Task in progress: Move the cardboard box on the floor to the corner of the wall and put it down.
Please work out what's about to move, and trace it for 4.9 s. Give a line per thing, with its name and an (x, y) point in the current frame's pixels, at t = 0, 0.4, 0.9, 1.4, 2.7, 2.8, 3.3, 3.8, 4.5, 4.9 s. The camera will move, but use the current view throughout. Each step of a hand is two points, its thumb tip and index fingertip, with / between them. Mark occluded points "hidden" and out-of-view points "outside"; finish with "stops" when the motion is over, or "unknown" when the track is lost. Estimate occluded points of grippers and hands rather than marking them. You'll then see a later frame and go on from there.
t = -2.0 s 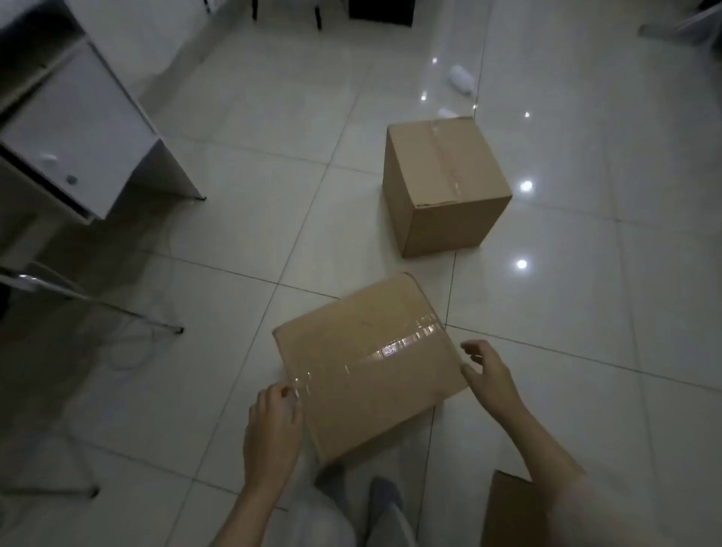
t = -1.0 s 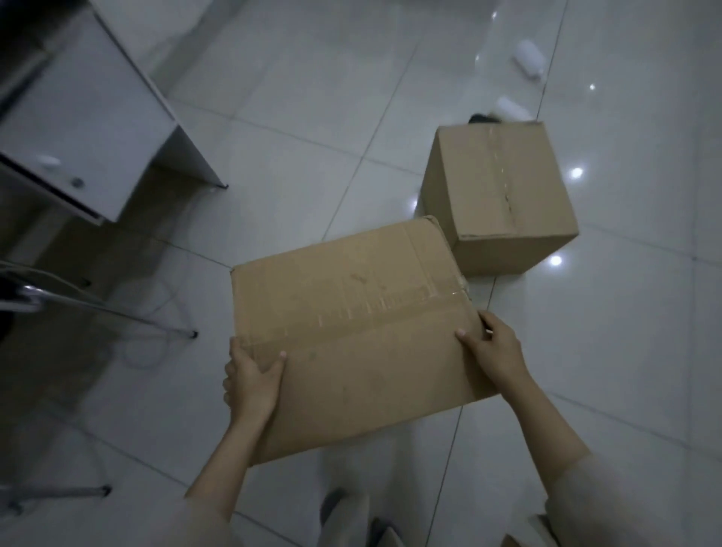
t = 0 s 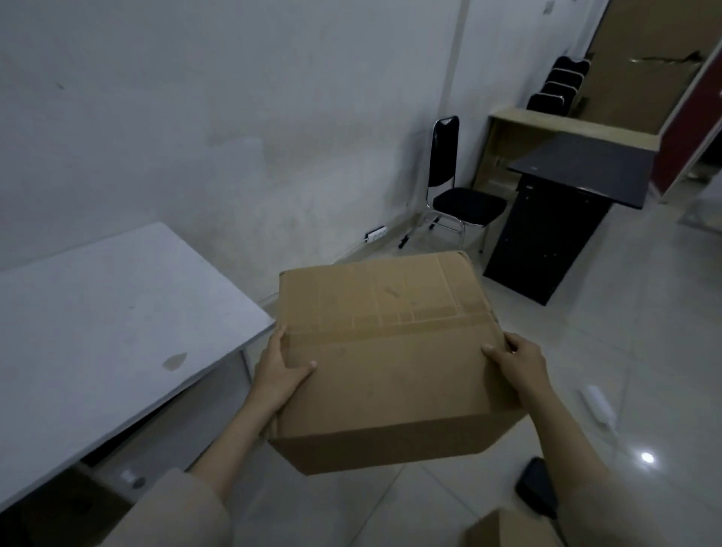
taped brown cardboard box: (393, 352) (372, 252) (309, 230) (275, 288) (272, 312) stops
cardboard box with split tape seam: (510, 530) (510, 530) (510, 530) (510, 530) (510, 530) (510, 530) (510, 530) (510, 530) outside outside
left hand: (319, 358)/(285, 322) (322, 268)/(298, 252) (277, 251)/(259, 243) (255, 308)/(234, 304) (271, 256)/(272, 252) (281, 239)/(284, 235) (391, 233)/(397, 232) (569, 354)/(578, 360) outside/(577, 533) outside/(558, 536)
right hand: (487, 344)/(493, 337) (430, 237)/(436, 232) (357, 221)/(358, 217) (316, 274)/(312, 275) (308, 247)/(301, 248) (319, 237)/(313, 236) (446, 262)/(438, 254) (649, 482)/(646, 461) outside outside

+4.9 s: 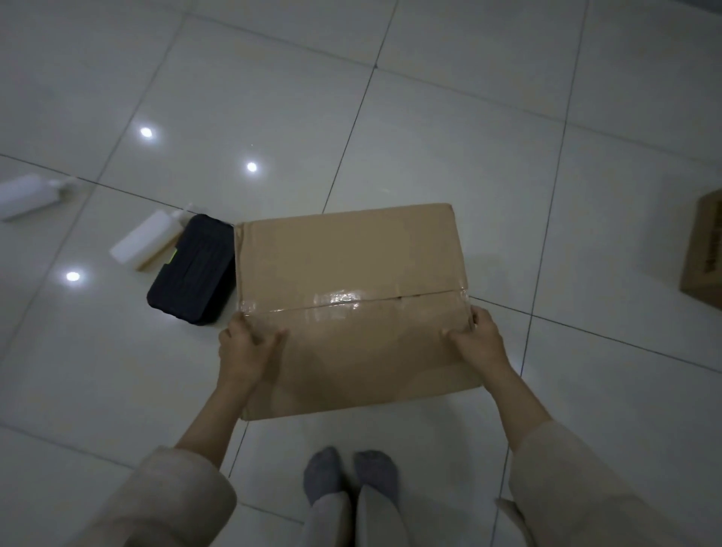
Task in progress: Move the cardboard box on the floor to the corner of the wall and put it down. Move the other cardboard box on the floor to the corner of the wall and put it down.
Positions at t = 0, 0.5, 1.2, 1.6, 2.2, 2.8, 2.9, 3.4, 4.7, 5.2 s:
cardboard box with split tape seam: (355, 310) (307, 340) hidden hidden outside outside outside outside stops
left hand: (289, 328)/(245, 316) (178, 364)/(125, 350) unknown
right hand: (448, 331)/(466, 308) (464, 333)/(477, 287) outside outside outside outside outside outside unknown

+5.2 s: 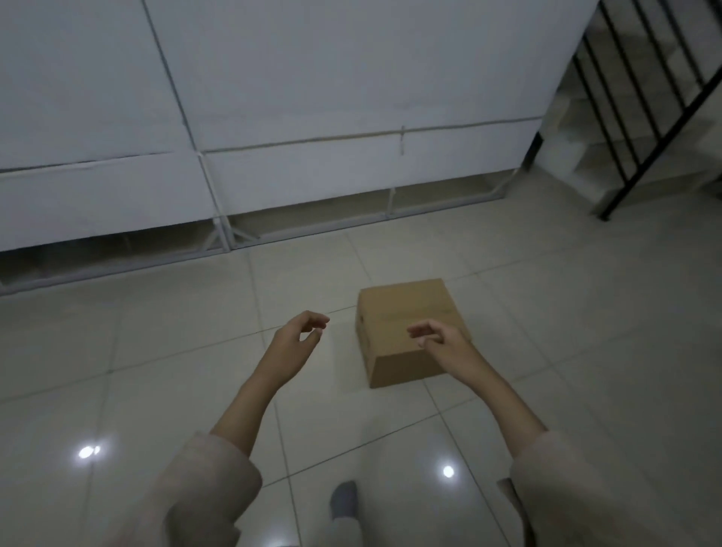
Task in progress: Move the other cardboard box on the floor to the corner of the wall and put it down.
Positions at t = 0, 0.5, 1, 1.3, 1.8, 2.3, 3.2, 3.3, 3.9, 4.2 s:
cardboard box with wrinkled clear tape: (408, 329) (408, 329) (408, 329) (408, 329) (412, 326) (407, 317) (347, 242) (327, 274) outside outside
left hand: (322, 324)/(334, 318) (400, 259)/(405, 258) (421, 262)/(420, 261) (406, 272)/(404, 273) (390, 311)/(372, 308) (383, 304)/(361, 310) (321, 266)/(279, 291) (306, 310)/(260, 353) unknown
right hand: (423, 337)/(408, 328) (484, 276)/(472, 269) (488, 260)/(478, 259) (470, 273)/(461, 269) (445, 302)/(451, 295) (439, 288)/(446, 283) (386, 190)/(372, 171) (365, 203)/(346, 182) outside outside

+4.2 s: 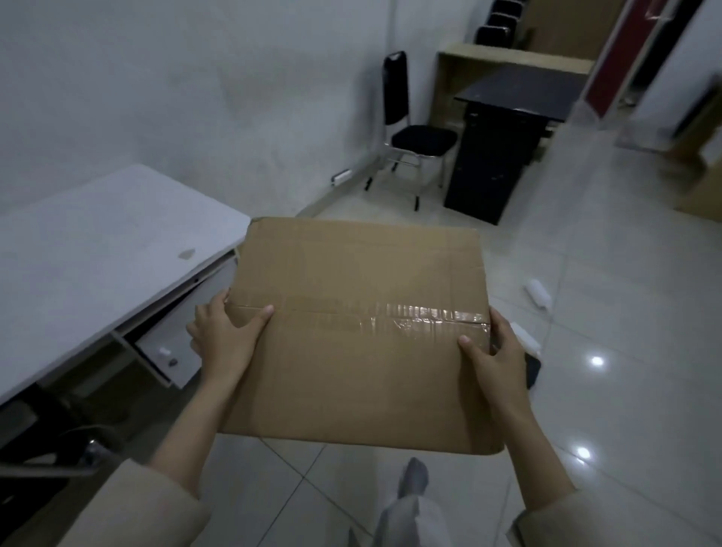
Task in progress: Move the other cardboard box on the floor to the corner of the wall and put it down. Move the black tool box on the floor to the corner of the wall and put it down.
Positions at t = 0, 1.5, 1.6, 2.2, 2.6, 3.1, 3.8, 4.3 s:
cardboard box with wrinkled clear tape: (363, 333) (328, 176) (326, 178) (325, 211) (318, 241) (314, 238) stops
left hand: (271, 301)/(228, 285) (287, 144)/(270, 144) (288, 149)/(271, 148) (301, 188)/(288, 189) (304, 216)/(289, 220) (304, 207)/(301, 208) (353, 206)/(354, 203) (436, 216)/(440, 215)
right hand: (460, 330)/(480, 297) (363, 125)/(366, 116) (359, 127)/(361, 118) (346, 170)/(344, 164) (340, 202)/(336, 194) (340, 201)/(335, 198) (398, 216)/(397, 213) (481, 257)/(482, 251)

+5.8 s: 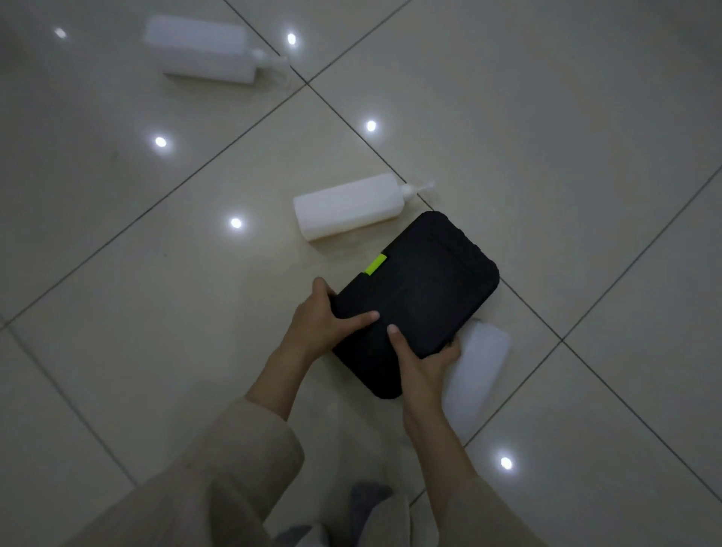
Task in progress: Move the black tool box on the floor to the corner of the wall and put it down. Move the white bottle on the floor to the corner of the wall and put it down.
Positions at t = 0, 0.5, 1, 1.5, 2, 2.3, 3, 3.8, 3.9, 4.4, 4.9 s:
black tool box with green latch: (412, 302) (228, 386) outside outside outside outside outside stops
white pump bottle: (474, 374) (474, 374) (474, 374) (474, 374) (474, 374) (474, 374) (474, 374) (468, 369) (451, 337) (196, 247) outside
left hand: (379, 314)/(336, 299) (205, 410)/(176, 389) outside outside outside outside outside (336, 305)/(348, 286) (337, 293)/(349, 273) (201, 295)/(174, 228) outside
right hand: (388, 326)/(448, 320) (221, 428)/(305, 360) outside outside outside outside (164, 425)/(103, 408) (419, 390)/(490, 356) (411, 369)/(467, 319) (205, 275)/(160, 220) outside

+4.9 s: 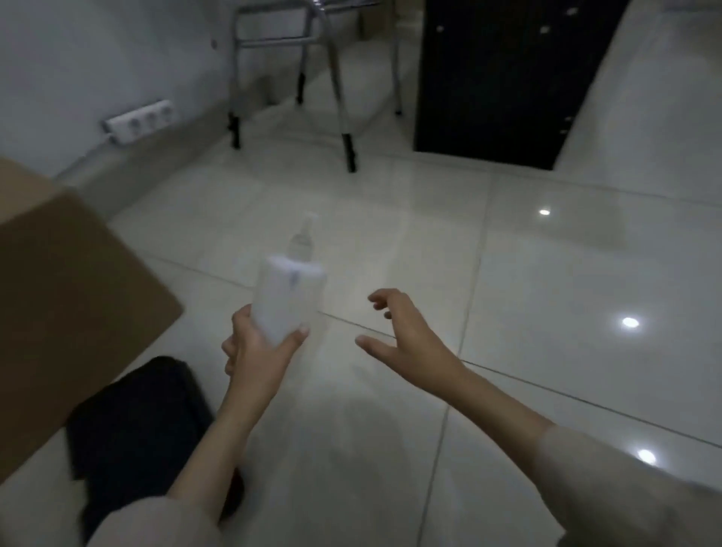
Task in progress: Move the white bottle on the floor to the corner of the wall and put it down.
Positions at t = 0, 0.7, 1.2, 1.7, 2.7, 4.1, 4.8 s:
white pump bottle: (288, 295) (195, 339) (179, 338) (174, 333) stops
white pump bottle with amber residue: hidden hidden hidden hidden outside (402, 362) (186, 388)
left hand: (309, 326)/(258, 305) (201, 407)/(150, 372) (168, 395)/(122, 371) (250, 376)/(263, 375) (669, 485)/(696, 504) (409, 381)/(386, 329) (182, 459)/(137, 422)
right hand: (354, 340)/(366, 300) (179, 360)/(206, 324) (175, 371)/(198, 328) (321, 380)/(313, 357) outside (388, 391)/(406, 310) (192, 413)/(196, 336)

